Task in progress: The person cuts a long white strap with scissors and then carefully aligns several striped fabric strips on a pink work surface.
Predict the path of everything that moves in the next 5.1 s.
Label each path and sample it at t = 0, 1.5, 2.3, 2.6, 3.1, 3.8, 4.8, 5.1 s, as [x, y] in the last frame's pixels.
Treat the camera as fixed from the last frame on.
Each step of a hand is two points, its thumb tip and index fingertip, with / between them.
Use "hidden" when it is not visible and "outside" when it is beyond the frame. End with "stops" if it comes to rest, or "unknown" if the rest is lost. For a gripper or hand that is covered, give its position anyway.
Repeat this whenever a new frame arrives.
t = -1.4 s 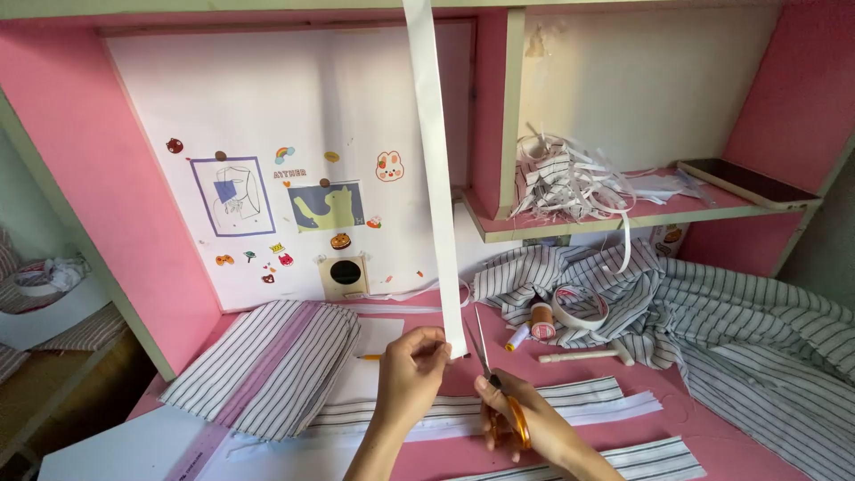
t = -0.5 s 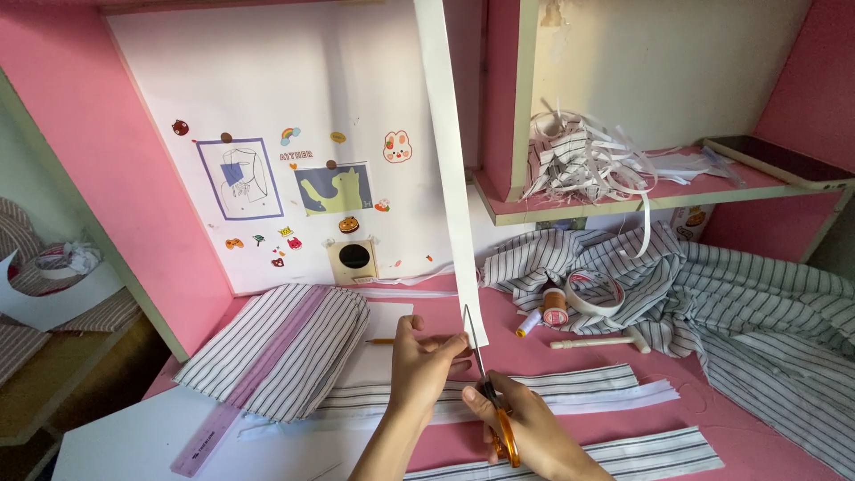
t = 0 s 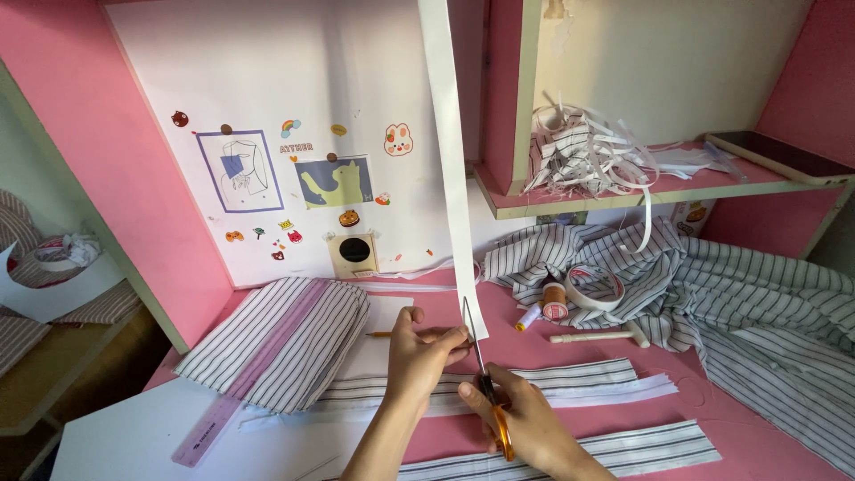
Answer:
left hand: [463, 328]/[427, 322] [452, 313]/[451, 313] [458, 325]/[459, 325] [458, 326]/[459, 323] [465, 328]/[467, 334] [472, 335]/[477, 341] stops
right hand: [459, 386]/[485, 409] [453, 397]/[483, 411] [465, 381]/[478, 412] [467, 392]/[485, 426] [468, 388]/[474, 404] [463, 387]/[460, 370] [457, 394]/[475, 391] [461, 380]/[460, 388]

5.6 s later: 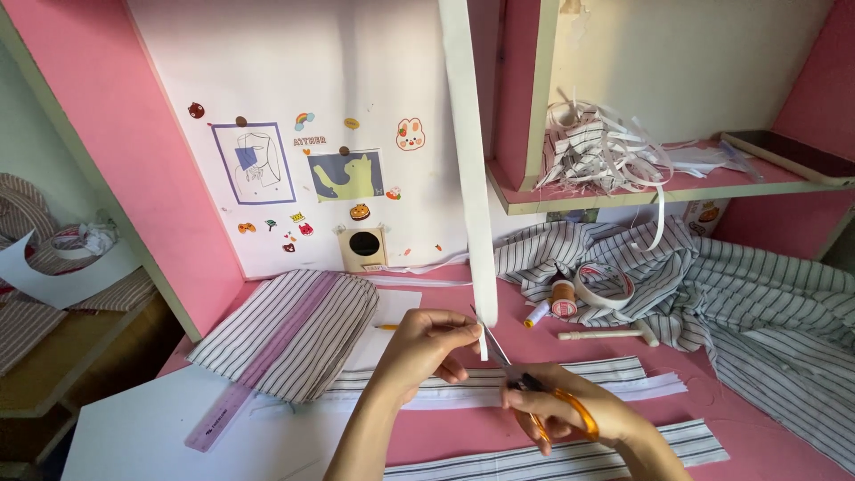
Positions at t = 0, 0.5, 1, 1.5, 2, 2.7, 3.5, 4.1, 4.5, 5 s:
orange-handled scissors: [516, 378] [555, 380] [499, 354] [488, 338] [488, 334] [487, 334] [477, 299] [482, 289] [481, 289] [476, 288]
long white strap: [470, 154] [466, 150] [469, 144] [469, 140] [467, 138] [465, 135] [460, 124] stops
left hand: [483, 328]/[484, 334] [473, 327]/[480, 331] [482, 339]/[487, 346] [470, 348]/[490, 350] [471, 347]/[485, 355] [475, 344]/[480, 352] stops
right hand: [503, 394]/[515, 414] [549, 410]/[545, 410] [474, 369]/[482, 370] [462, 345]/[478, 354] [460, 343]/[471, 350] [460, 341]/[467, 355] [450, 303]/[468, 323] [454, 296]/[473, 315] [452, 301]/[477, 315] [453, 293]/[464, 314]

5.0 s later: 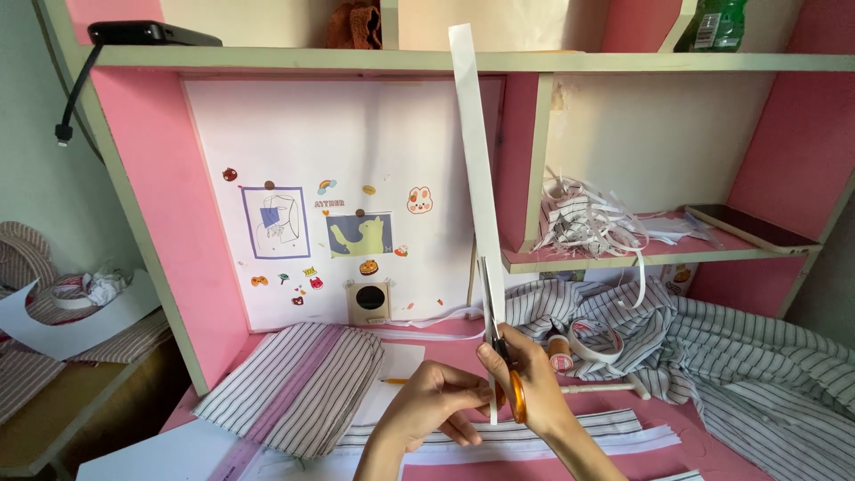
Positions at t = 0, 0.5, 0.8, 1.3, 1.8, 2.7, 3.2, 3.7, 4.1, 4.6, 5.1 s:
orange-handled scissors: [497, 341] [496, 317] [493, 300] [498, 296] [501, 290] [487, 266] [482, 252] [482, 252] [484, 246] [478, 258] [479, 223]
left hand: [495, 391]/[500, 399] [496, 392]/[503, 394] [499, 396]/[503, 400] [500, 394]/[502, 406] [492, 392]/[497, 395] [488, 396]/[491, 402] [487, 397]/[492, 405] [487, 398]/[487, 408] [484, 395]/[487, 406] [487, 399]/[492, 404] [492, 403]/[483, 417]
right hand: [477, 345]/[486, 364] [475, 323]/[497, 341] [471, 302]/[487, 324] [472, 300]/[497, 322] [476, 294]/[476, 313] [463, 267]/[479, 296] [457, 248]/[479, 277] [454, 265]/[471, 257] [458, 245]/[474, 273] [459, 258]/[478, 247] [455, 223]/[484, 251]

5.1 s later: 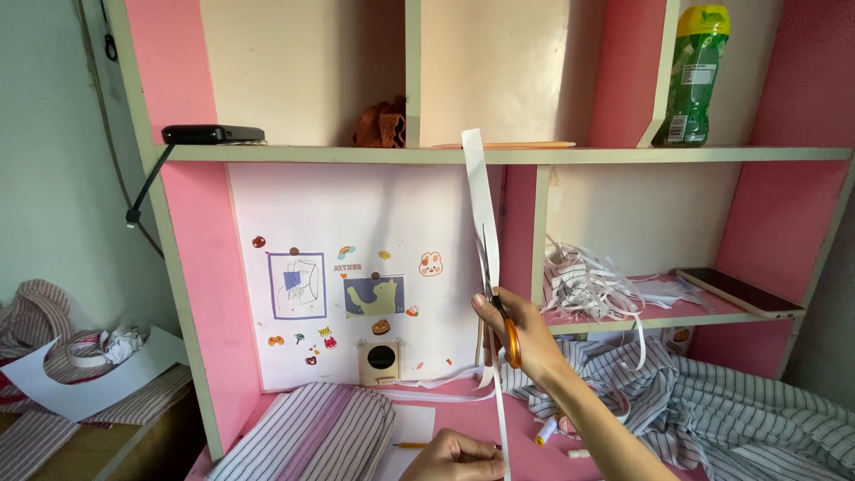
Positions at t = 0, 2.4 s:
orange-handled scissors: [494, 299] [539, 358]
left hand: [509, 469]/outside [492, 459]/[498, 460]
right hand: [473, 299]/[499, 323] [524, 374]/[540, 387]

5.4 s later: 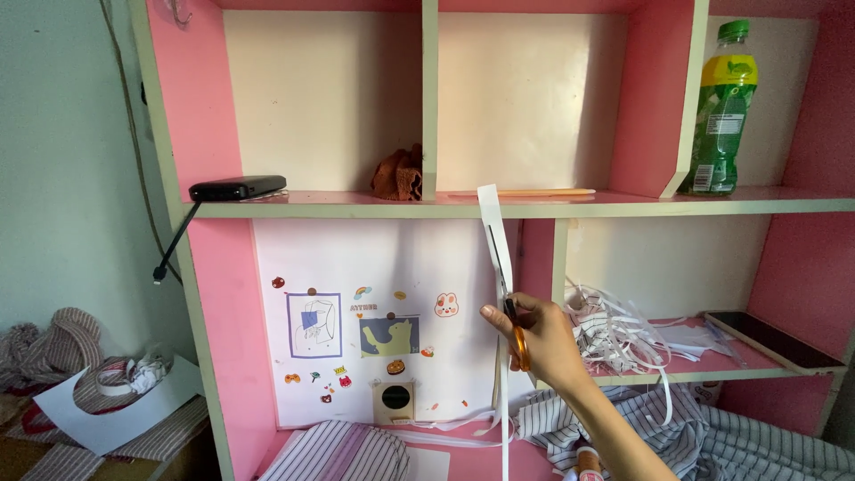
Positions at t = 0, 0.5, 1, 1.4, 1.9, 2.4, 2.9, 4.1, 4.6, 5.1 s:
orange-handled scissors: [509, 305] [518, 342] [600, 426] outside outside outside outside outside [577, 414] [556, 392]
long white strap: hidden hidden [506, 317] [506, 319] [508, 310] [507, 308] [505, 290] [506, 293] [526, 288] [524, 299]
right hand: [483, 309]/[503, 334] [501, 341]/[508, 377] [578, 442]/[587, 462] outside outside outside outside outside [553, 432]/[557, 426] [532, 410]/[535, 413]

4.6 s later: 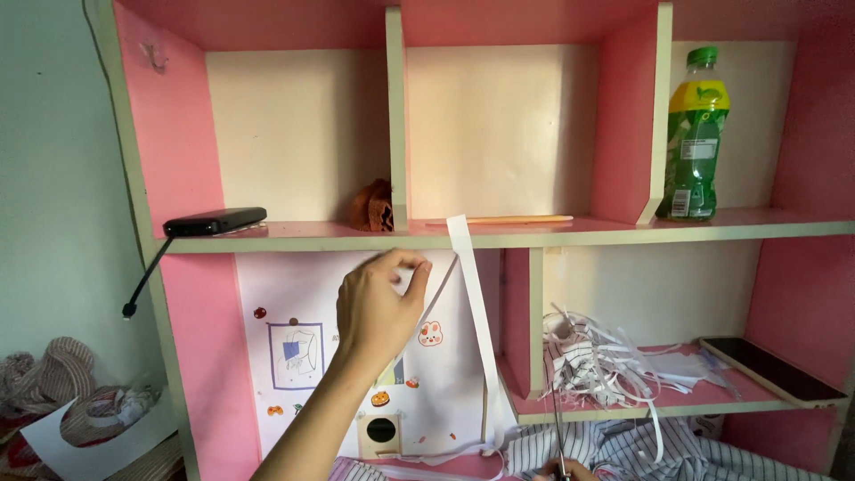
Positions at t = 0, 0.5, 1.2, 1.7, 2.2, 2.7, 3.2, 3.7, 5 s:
orange-handled scissors: [560, 452] [531, 431] [499, 418] [476, 413] [452, 408] [447, 383] [457, 359] [458, 340] [452, 331]
long white strap: [482, 327] [485, 336] [480, 337] [476, 342] [423, 340] [447, 347] [459, 343] [460, 358] [455, 358]
left hand: [421, 266]/[423, 265] [446, 220]/[452, 230] [439, 231]/[445, 243] [445, 240]/[447, 246] [448, 233]/[447, 243] [437, 253]/[443, 245] [446, 265]/[450, 254] [445, 269]/[452, 256] [437, 262]/[442, 250]
right hand: [534, 472]/[539, 465] [505, 450]/[509, 454] [473, 438]/[484, 443] unknown

